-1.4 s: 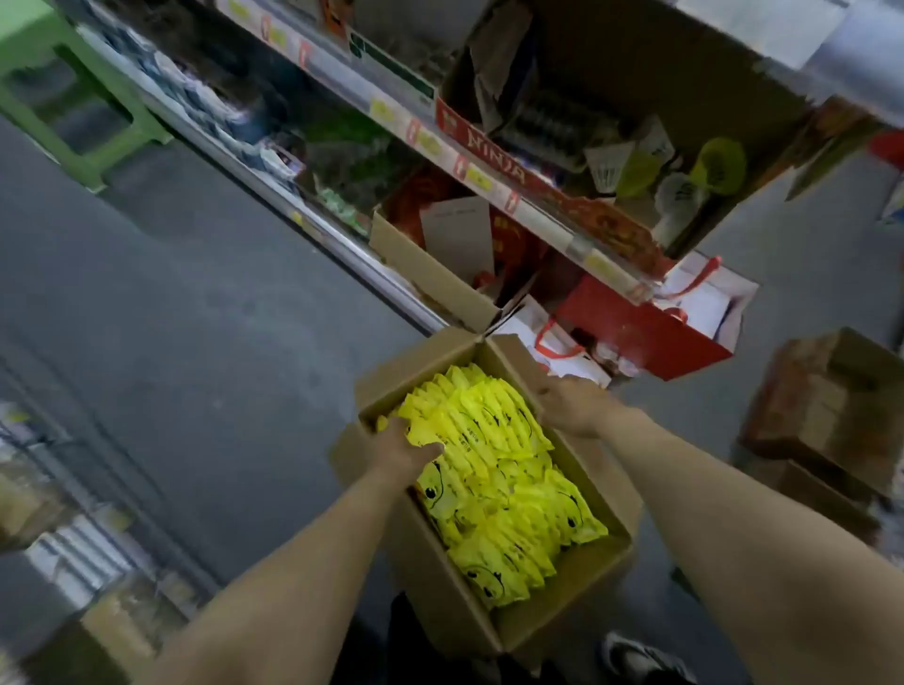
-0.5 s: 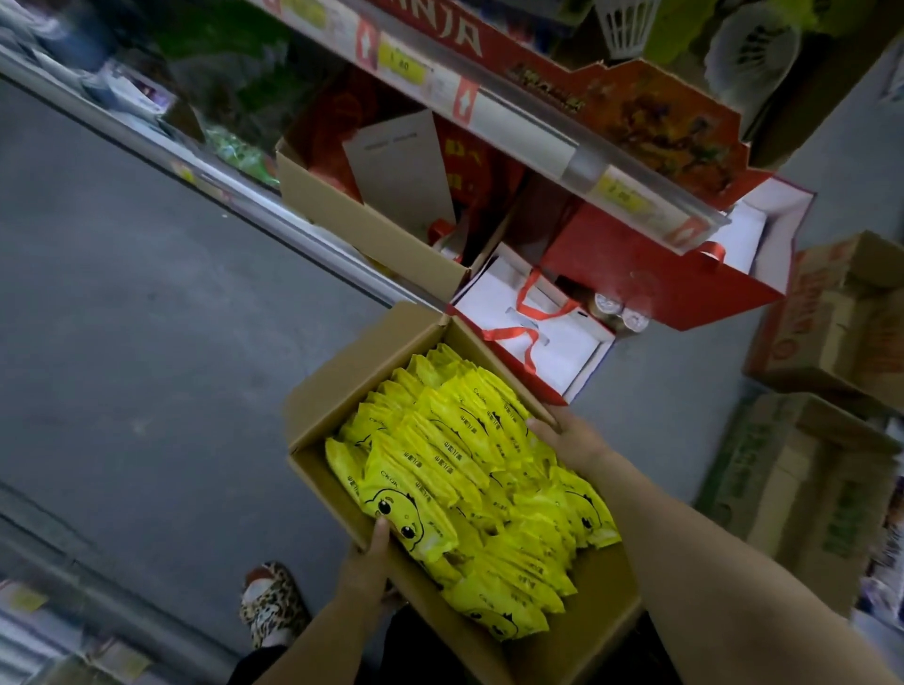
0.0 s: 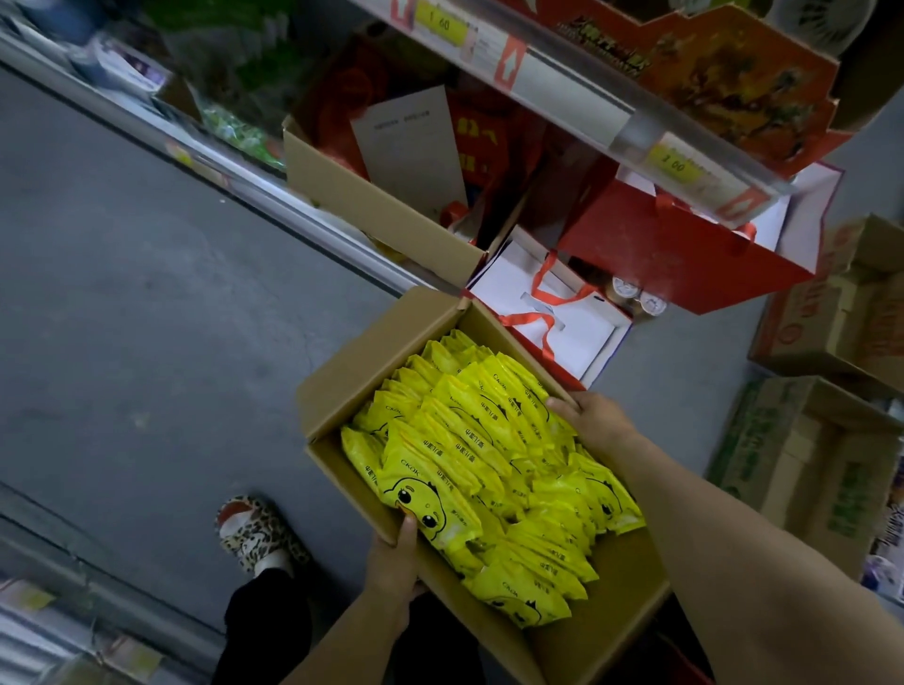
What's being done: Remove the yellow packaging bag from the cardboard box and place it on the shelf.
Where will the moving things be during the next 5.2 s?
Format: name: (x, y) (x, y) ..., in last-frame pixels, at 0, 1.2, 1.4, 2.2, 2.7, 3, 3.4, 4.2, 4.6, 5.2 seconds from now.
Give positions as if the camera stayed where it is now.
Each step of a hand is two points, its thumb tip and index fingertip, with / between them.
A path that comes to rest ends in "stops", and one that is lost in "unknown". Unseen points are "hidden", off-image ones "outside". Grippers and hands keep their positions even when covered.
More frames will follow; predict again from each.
open cardboard box: (487, 494) outside outside outside outside outside outside outside stops
yellow duck-print packet: (428, 497) outside outside outside outside outside outside outside outside outside
yellow duck-print packet: (520, 596) outside outside outside outside outside outside outside outside outside
left hand: (412, 519)/(415, 519) outside outside outside outside outside outside outside outside outside
right hand: (547, 401)/(554, 405) (35, 200)/(93, 239) outside outside outside outside outside outside outside outside

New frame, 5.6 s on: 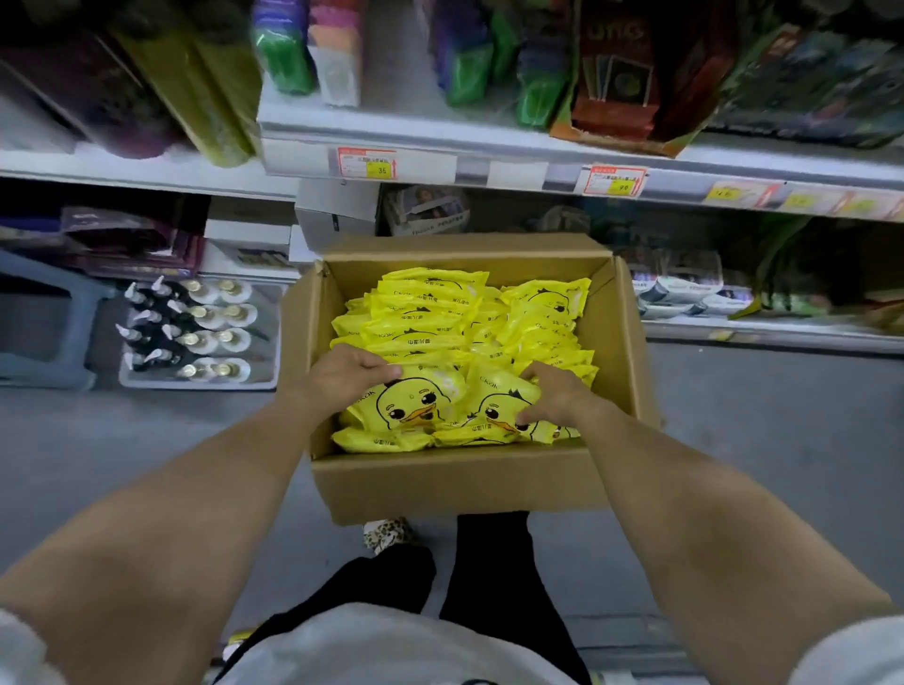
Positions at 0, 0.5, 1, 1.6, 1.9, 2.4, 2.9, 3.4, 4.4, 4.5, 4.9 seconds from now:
yellow duck-print packet: (410, 400) (453, 304) (463, 206) outside outside outside outside outside outside outside outside
yellow duck-print packet: (497, 403) (551, 304) (621, 227) outside outside outside outside outside outside outside outside
left hand: (404, 369)/(398, 372) (464, 285)/(433, 274) (450, 236)/(451, 200) outside outside outside outside outside outside outside outside
right hand: (513, 424)/(525, 377) (550, 319)/(575, 294) (607, 262)/(638, 232) outside outside outside outside outside outside outside outside

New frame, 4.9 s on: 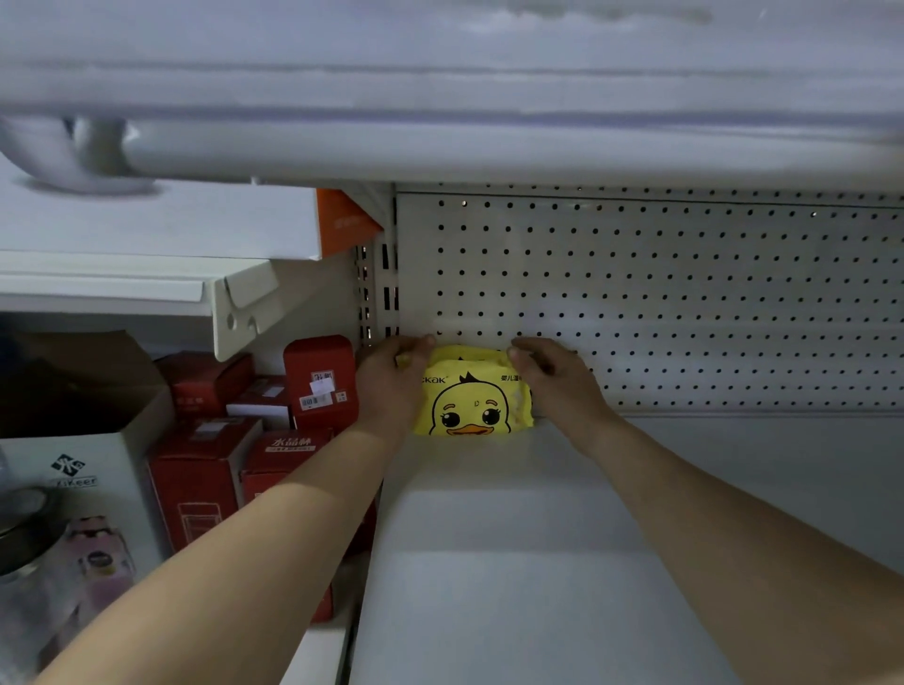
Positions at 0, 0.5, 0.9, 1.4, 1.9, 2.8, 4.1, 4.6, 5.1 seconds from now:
left hand: (426, 333)/(425, 342) (436, 355)/(435, 346) (433, 353)/(430, 351) (441, 364)/(434, 356) (446, 381)/(433, 374) (487, 418)/(411, 361) unknown
right hand: (512, 349)/(510, 344) (499, 363)/(496, 354) (499, 351)/(500, 354) (514, 369)/(515, 356) (502, 393)/(513, 377) (527, 435)/(572, 353) unknown

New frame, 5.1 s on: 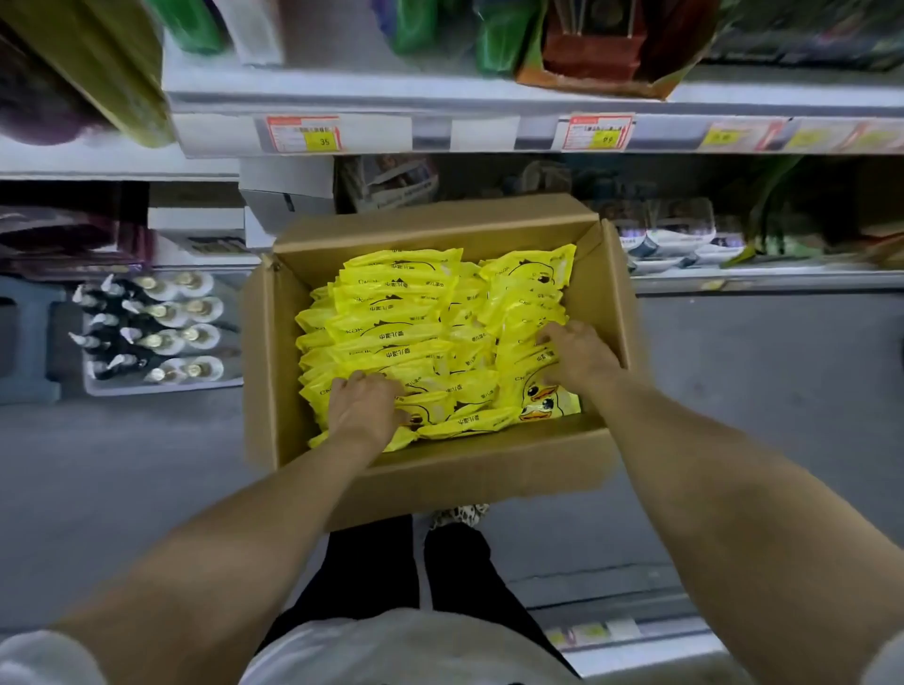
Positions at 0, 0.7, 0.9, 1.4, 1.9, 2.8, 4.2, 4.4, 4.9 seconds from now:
yellow duck-print packet: (414, 407) (414, 406) (413, 409) (417, 408) (409, 408) outside outside outside hidden
yellow duck-print packet: (531, 381) (532, 380) (530, 379) (510, 384) (512, 378) outside outside outside outside
left hand: (409, 409)/(402, 386) (408, 408)/(407, 390) (408, 407)/(405, 390) (409, 407)/(404, 387) (411, 388)/(394, 377) outside unknown
right hand: (543, 384)/(540, 343) (534, 377)/(536, 356) (536, 378)/(536, 360) (505, 364)/(517, 356) (504, 379)/(521, 357) outside unknown

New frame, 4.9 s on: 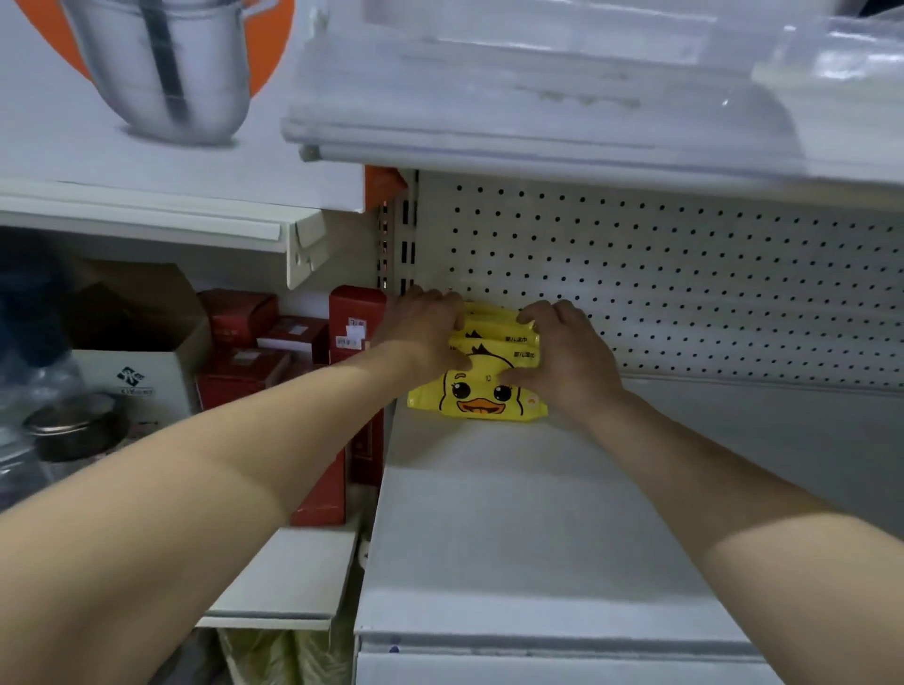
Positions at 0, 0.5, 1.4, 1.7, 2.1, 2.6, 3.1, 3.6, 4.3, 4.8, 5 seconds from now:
yellow duck-print packet: (492, 331) (513, 345) stops
yellow duck-print packet: (480, 381) (500, 368) stops
left hand: (470, 363)/(457, 324) (561, 489)/(537, 386) outside outside outside outside outside outside outside outside outside
right hand: (499, 380)/(520, 319) (611, 478)/(612, 378) outside outside outside outside outside outside outside outside outside

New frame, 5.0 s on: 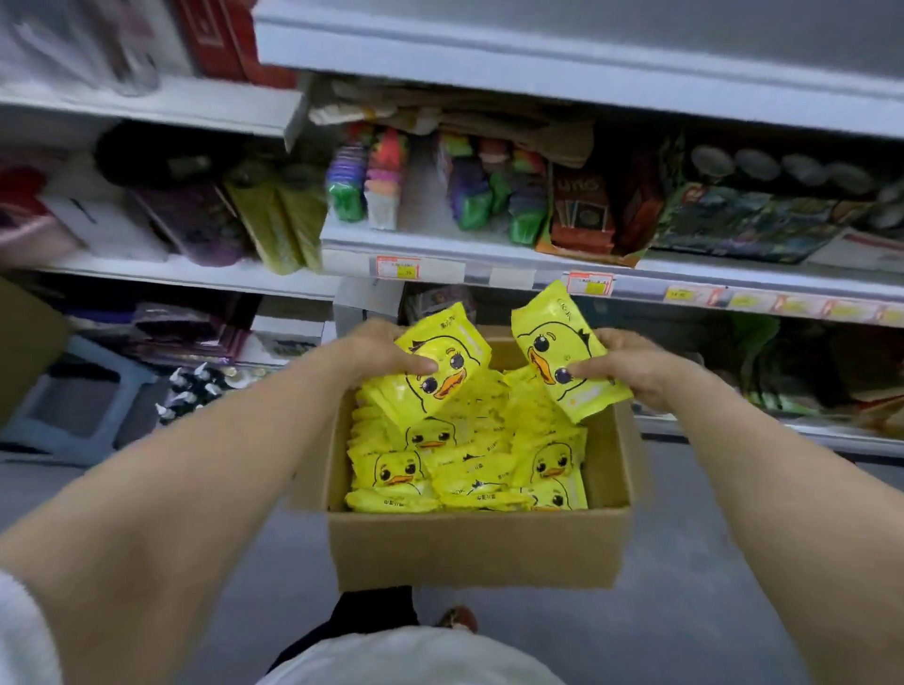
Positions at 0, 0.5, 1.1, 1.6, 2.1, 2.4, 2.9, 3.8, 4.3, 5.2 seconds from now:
yellow duck-print packet: (568, 352) (545, 41) outside outside outside outside outside outside hidden hidden
yellow duck-print packet: (431, 367) (360, 91) outside outside outside outside outside hidden hidden hidden
yellow duck-print packet: (431, 435) (431, 435) (431, 435) (431, 435) (431, 435) (431, 435) (431, 435) (431, 435) (423, 416) (465, 451)
left hand: (443, 372)/(430, 357) (363, 118)/(364, 86) outside outside outside outside outside (427, 406)/(418, 353) (408, 425)/(408, 399) (447, 423)/(447, 416)
right hand: (562, 380)/(564, 349) (560, 72)/(552, 32) outside outside outside outside outside (484, 388)/(485, 347) (439, 426)/(438, 399) (474, 426)/(474, 415)

